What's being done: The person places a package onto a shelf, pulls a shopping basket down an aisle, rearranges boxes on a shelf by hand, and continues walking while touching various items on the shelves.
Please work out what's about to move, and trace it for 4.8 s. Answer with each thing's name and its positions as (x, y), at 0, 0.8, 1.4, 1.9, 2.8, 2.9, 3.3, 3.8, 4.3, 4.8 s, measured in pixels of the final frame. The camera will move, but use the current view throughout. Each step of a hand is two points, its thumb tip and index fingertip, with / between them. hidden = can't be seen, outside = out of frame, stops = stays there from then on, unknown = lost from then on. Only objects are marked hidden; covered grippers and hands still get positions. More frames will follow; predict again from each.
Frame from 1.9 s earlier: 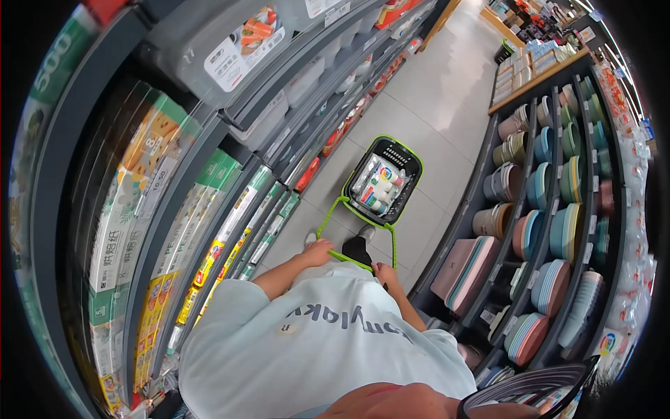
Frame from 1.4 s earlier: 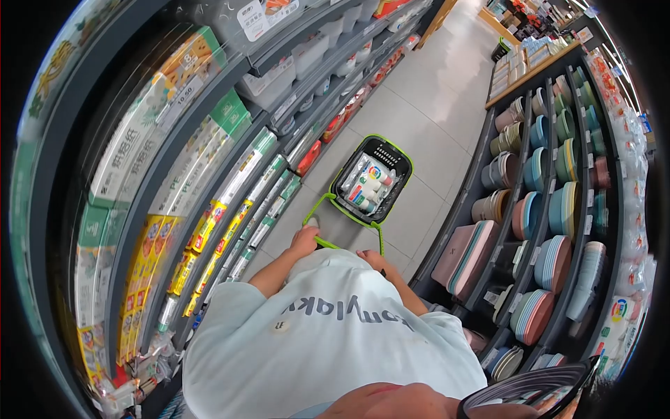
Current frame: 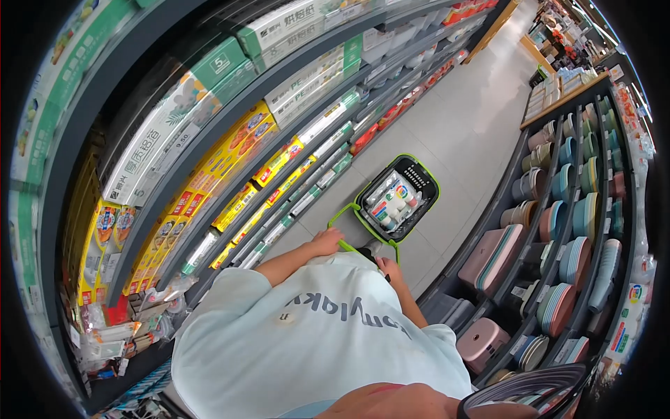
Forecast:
black and green shopping basket: (397, 199) (390, 192) (380, 191) (401, 191) stops
left hand: (336, 246)/(341, 241) (339, 240)/(344, 235) (334, 236)/(340, 226) (278, 180)/(254, 179) (275, 175)/(253, 174) (275, 176)/(253, 174) (275, 180)/(255, 177) (275, 176)/(255, 174) stops
right hand: (378, 258)/(380, 265) (366, 256)/(372, 259) (347, 213)/(351, 213) (296, 161)/(297, 134) (289, 160)/(288, 141) (290, 160)/(291, 138) (288, 164)/(294, 137) (291, 159)/(290, 151) (288, 158)/(284, 155) (289, 152)/(283, 146)

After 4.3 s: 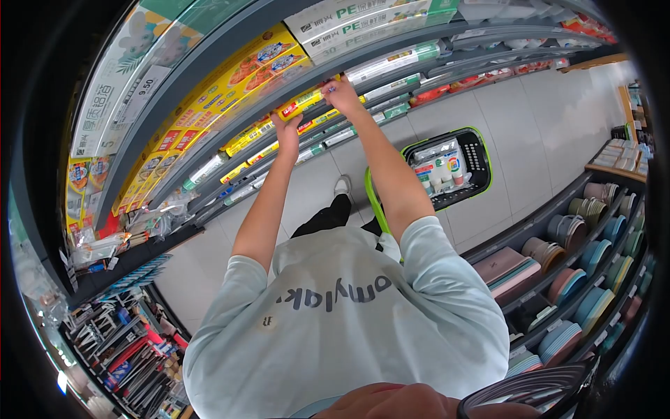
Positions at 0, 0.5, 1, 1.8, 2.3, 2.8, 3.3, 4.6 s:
right hand: (324, 96)/(321, 91) (324, 91)/(320, 83) (312, 72)/(318, 55) (348, 153)/(348, 144) (326, 93)/(336, 76) (304, 59)/(317, 44) stops

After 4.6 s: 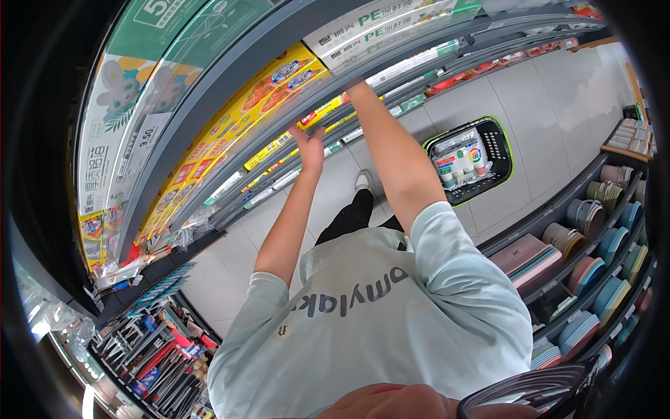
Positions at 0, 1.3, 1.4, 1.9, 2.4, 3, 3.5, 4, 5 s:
yellow cling wrap roll: (322, 111) (321, 112) (321, 112) (322, 111) (321, 112) (320, 116) (320, 115) (319, 116) (337, 102)
right hand: (318, 61)/(327, 44) (315, 65)/(322, 48) (315, 66)/(322, 49) (317, 64)/(324, 48) (316, 64)/(322, 48) (317, 64)/(322, 49) (317, 67)/(322, 51) (317, 69)/(321, 54) (415, 187)/(435, 174)

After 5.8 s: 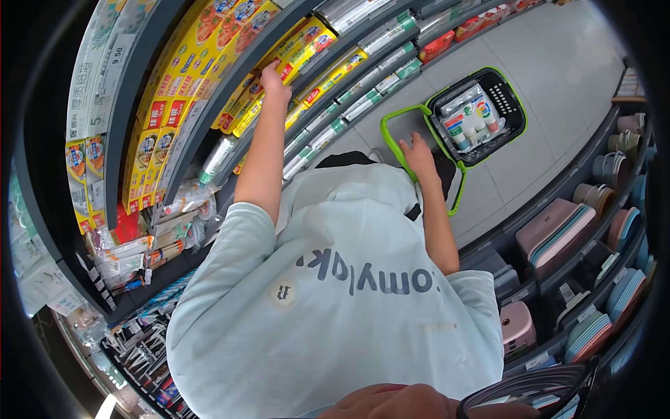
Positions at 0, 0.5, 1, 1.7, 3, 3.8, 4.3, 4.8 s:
left hand: (279, 61)/(279, 60) (275, 61)/(281, 58) (275, 57)/(281, 54) (256, 32)/(245, 32) (259, 38)/(252, 44) (260, 43)/(250, 43) (265, 40)/(252, 36) (269, 43)/(257, 34)
right hand: (401, 141)/(413, 134) (399, 140)/(410, 133) (399, 139)/(408, 132) (399, 140)/(406, 134) (415, 133)/(419, 128) (422, 131)/(424, 129) stops

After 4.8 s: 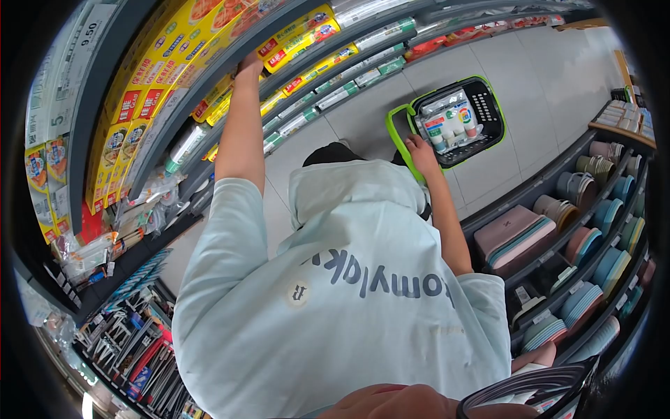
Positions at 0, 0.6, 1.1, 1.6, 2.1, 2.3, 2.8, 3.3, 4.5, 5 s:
right hand: (408, 140)/(409, 136) (410, 141)/(412, 138) (409, 138)/(411, 133) (410, 139)/(411, 135) (410, 145)/(413, 141) (410, 143)/(411, 140) (406, 142)/(408, 138) (406, 142)/(407, 140) (396, 152)/(402, 157) (398, 153)/(405, 158)

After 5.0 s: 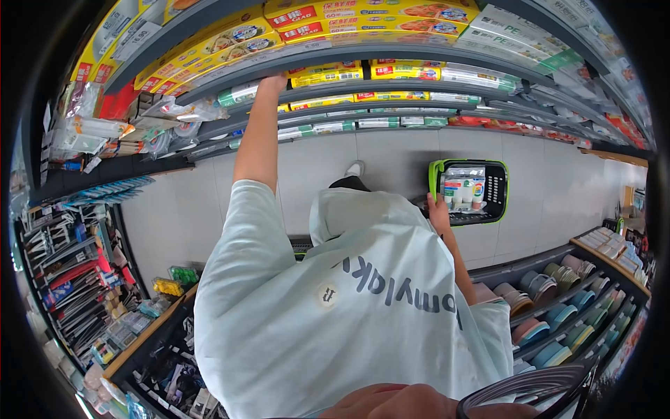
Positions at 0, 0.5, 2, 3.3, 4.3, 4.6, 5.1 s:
left hand: (268, 53)/(275, 47) (298, 57)/(295, 45) (287, 53)/(284, 41) (288, 59)/(286, 48) (297, 71)/(300, 61) (276, 66)/(284, 60) (299, 67)/(300, 64)
right hand: (430, 194)/(431, 200) (428, 195)/(430, 201) (419, 198)/(422, 201) (416, 198)/(419, 203) (415, 197)/(418, 203) (414, 196)/(417, 201) (412, 193)/(413, 200)

